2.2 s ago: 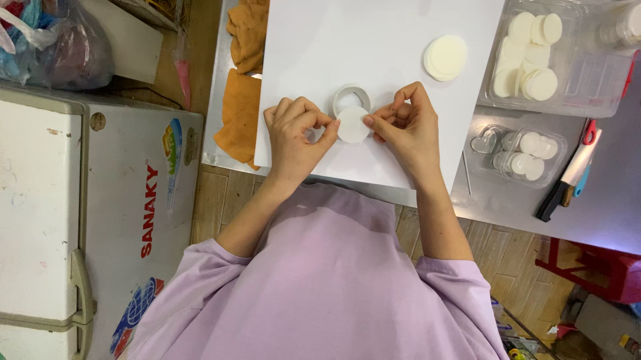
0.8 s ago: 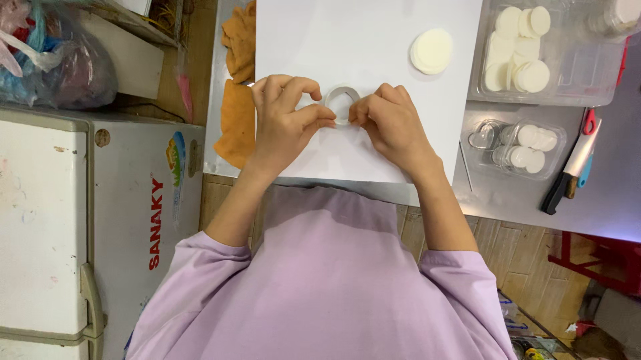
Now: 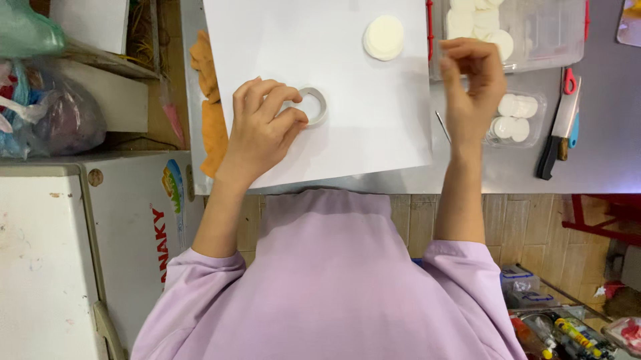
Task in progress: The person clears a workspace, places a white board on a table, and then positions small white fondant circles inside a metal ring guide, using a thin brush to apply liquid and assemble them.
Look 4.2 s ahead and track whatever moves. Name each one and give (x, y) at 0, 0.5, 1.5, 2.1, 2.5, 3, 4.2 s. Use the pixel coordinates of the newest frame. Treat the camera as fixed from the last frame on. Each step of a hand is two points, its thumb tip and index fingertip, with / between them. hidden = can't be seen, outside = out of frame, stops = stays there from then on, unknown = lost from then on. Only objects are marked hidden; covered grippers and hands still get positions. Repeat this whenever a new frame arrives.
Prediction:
metal ring guide: (309, 107) (308, 109) (308, 109) (308, 109) (308, 109) (299, 119) (295, 113)
white fondant circle: hidden hidden (376, 28) (379, 34) (381, 48) (357, 111) (316, 130)
left hand: (303, 122)/(297, 123) (291, 121)/(287, 121) (289, 134)/(283, 132) (291, 132)/(286, 132) (320, 130)/(311, 122) (296, 141)/(288, 133) (310, 152)/(296, 150)
right hand: (441, 57)/(452, 54) (467, 74)/(471, 74) (376, 47)/(396, 15) (389, 31)/(404, 29) (393, 44)/(399, 37) (369, 102)/(377, 89) (327, 133)/(348, 117)

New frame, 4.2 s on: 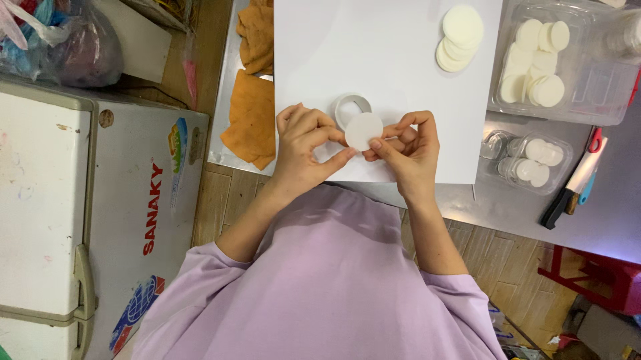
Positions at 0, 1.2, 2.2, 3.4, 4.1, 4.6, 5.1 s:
white fondant circle: (364, 131) (350, 132) (350, 132) (353, 127) stops
thin white brush: (490, 174) (490, 174) (490, 174) (490, 174) (490, 174) (490, 174) (460, 155)
left hand: (355, 152)/(341, 146) (337, 125)/(328, 131) (343, 129)/(331, 128) (352, 131)/(343, 127) (352, 127)/(339, 122) (354, 129)/(350, 124) (355, 132)/(352, 128)
right hand: (375, 137)/(400, 126) (369, 125)/(389, 125) (362, 123)/(387, 122) (362, 123)/(385, 123) (368, 123)/(384, 123) (568, 119)/(579, 125) (466, 168)/(471, 162)

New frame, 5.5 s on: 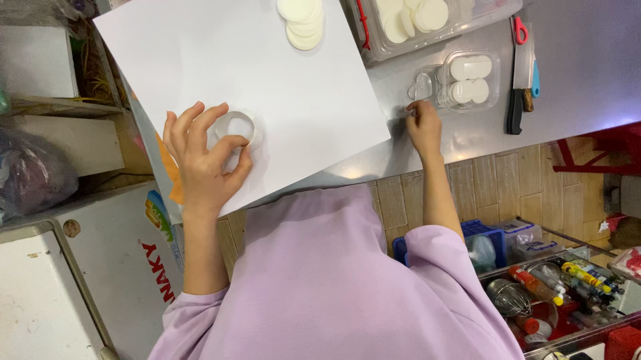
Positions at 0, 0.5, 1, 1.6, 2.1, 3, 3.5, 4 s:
metal ring guide: (236, 129) (234, 132) (233, 132) (230, 132) (230, 132) (235, 133) (248, 136) (252, 140)
white fondant circle: (240, 146) (244, 146) (243, 146) (244, 144) (244, 144) (246, 147) (256, 151) (262, 153)
thin white brush: (414, 103) (443, 91) (441, 92) (359, 140) (333, 131) (467, 97) (438, 86) (480, 93)
left hand: (248, 147)/(243, 150) (247, 149)/(240, 150) (249, 150)/(241, 150) (245, 152)/(234, 148) (246, 151)/(234, 150) (251, 152)/(242, 149) (260, 158)/(253, 151) (265, 160)/(256, 155)
right hand: (412, 116)/(410, 107) (429, 88)/(426, 86) (428, 91)/(425, 91) (319, 135)/(320, 134) (285, 131)/(287, 128) (440, 73)/(431, 80) (425, 82)/(427, 86) (459, 72)/(454, 73)

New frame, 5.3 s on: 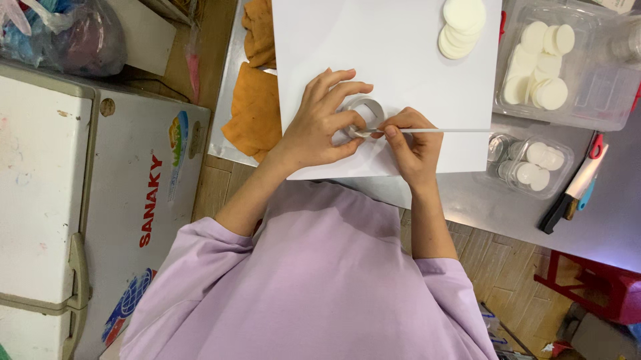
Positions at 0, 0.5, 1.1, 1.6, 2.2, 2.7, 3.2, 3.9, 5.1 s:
white fondant circle: (365, 133) (366, 132) (367, 132) (367, 131) (360, 130) (367, 135) (361, 125) (362, 116) (362, 122)
thin white brush: (429, 130) (447, 124) (464, 130) (484, 155) (398, 141) (396, 146) (478, 28) (482, 30) (556, 113)
left hand: (359, 142)/(354, 133) (359, 142)/(356, 133) (360, 142)/(357, 131) (367, 139)/(355, 135) (354, 136)/(345, 130) (365, 143)/(355, 130) (355, 129)/(344, 124) (362, 121)/(349, 104) (367, 130)/(356, 108)
right hand: (387, 125)/(385, 130) (402, 122)/(397, 128) (427, 116)/(417, 119) (463, 103)/(462, 99) (381, 130)/(391, 134) (367, 136)/(386, 136) (450, 27)/(492, 14) (451, 40)/(499, 17) (526, 81)/(505, 69)

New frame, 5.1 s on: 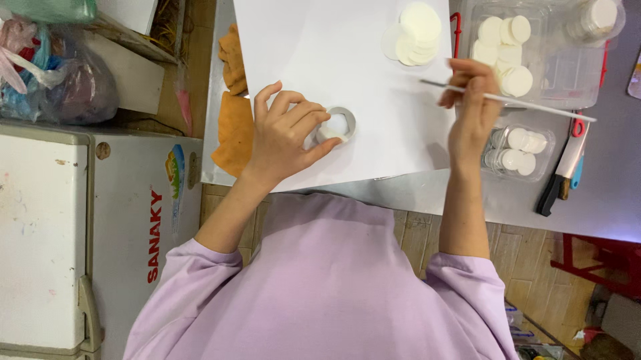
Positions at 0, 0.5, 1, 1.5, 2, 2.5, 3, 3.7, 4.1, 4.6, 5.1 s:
metal ring guide: (338, 124) (343, 124) (341, 125) (343, 125) (348, 126) (352, 127) (348, 127) stops
white fondant circle: (332, 132) (339, 134) (338, 135) (337, 134) (342, 133) (348, 141) stops
thin white brush: (508, 100) (507, 152) (517, 148) (423, 152) (372, 143) (379, 143) (403, 137) (405, 126) (404, 126) (404, 124) (433, 131)
left hand: (337, 139)/(324, 120) (344, 146)/(329, 120) (345, 150)/(329, 122) (347, 146)/(328, 120) (345, 148)/(338, 124) (345, 144)/(334, 136) (344, 147)/(333, 142) (343, 152)/(335, 140) (345, 150)/(335, 141) stops
right hand: (474, 74)/(456, 66) (497, 142)/(493, 144) (510, 136)/(505, 139) (407, 142)/(397, 140) (344, 150)/(356, 152) (349, 148)/(363, 151) (384, 138)/(382, 127) (390, 117)/(377, 120) (392, 116)/(378, 120) (396, 115)/(380, 118) (428, 122)/(415, 115)

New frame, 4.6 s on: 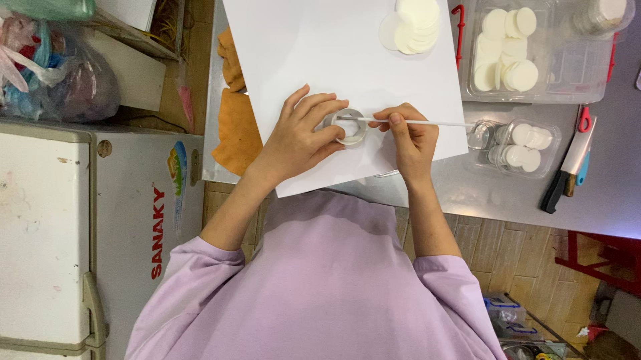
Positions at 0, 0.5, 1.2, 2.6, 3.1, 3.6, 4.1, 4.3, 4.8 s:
white fondant circle: (352, 139) (349, 141) (341, 139) stops
thin white brush: (406, 121) (435, 129) (371, 136) (374, 134) (375, 134) (375, 134) (374, 133) (375, 131) (365, 133)
left hand: (345, 149)/(335, 140) (345, 150)/(331, 142) (330, 114)/(320, 112) (330, 111)/(325, 109) (339, 116)/(330, 118) (344, 114)/(337, 113) (331, 147)/(332, 136) (325, 126)/(331, 124) (336, 130)/(335, 124)
right hand: (397, 113)/(381, 116) (430, 119)/(416, 112) (354, 147)/(361, 149) (355, 144)/(366, 141) (355, 145)/(367, 141) (353, 145)/(364, 140) (354, 145)/(363, 141) (357, 147)/(366, 141) (342, 147)/(357, 143)

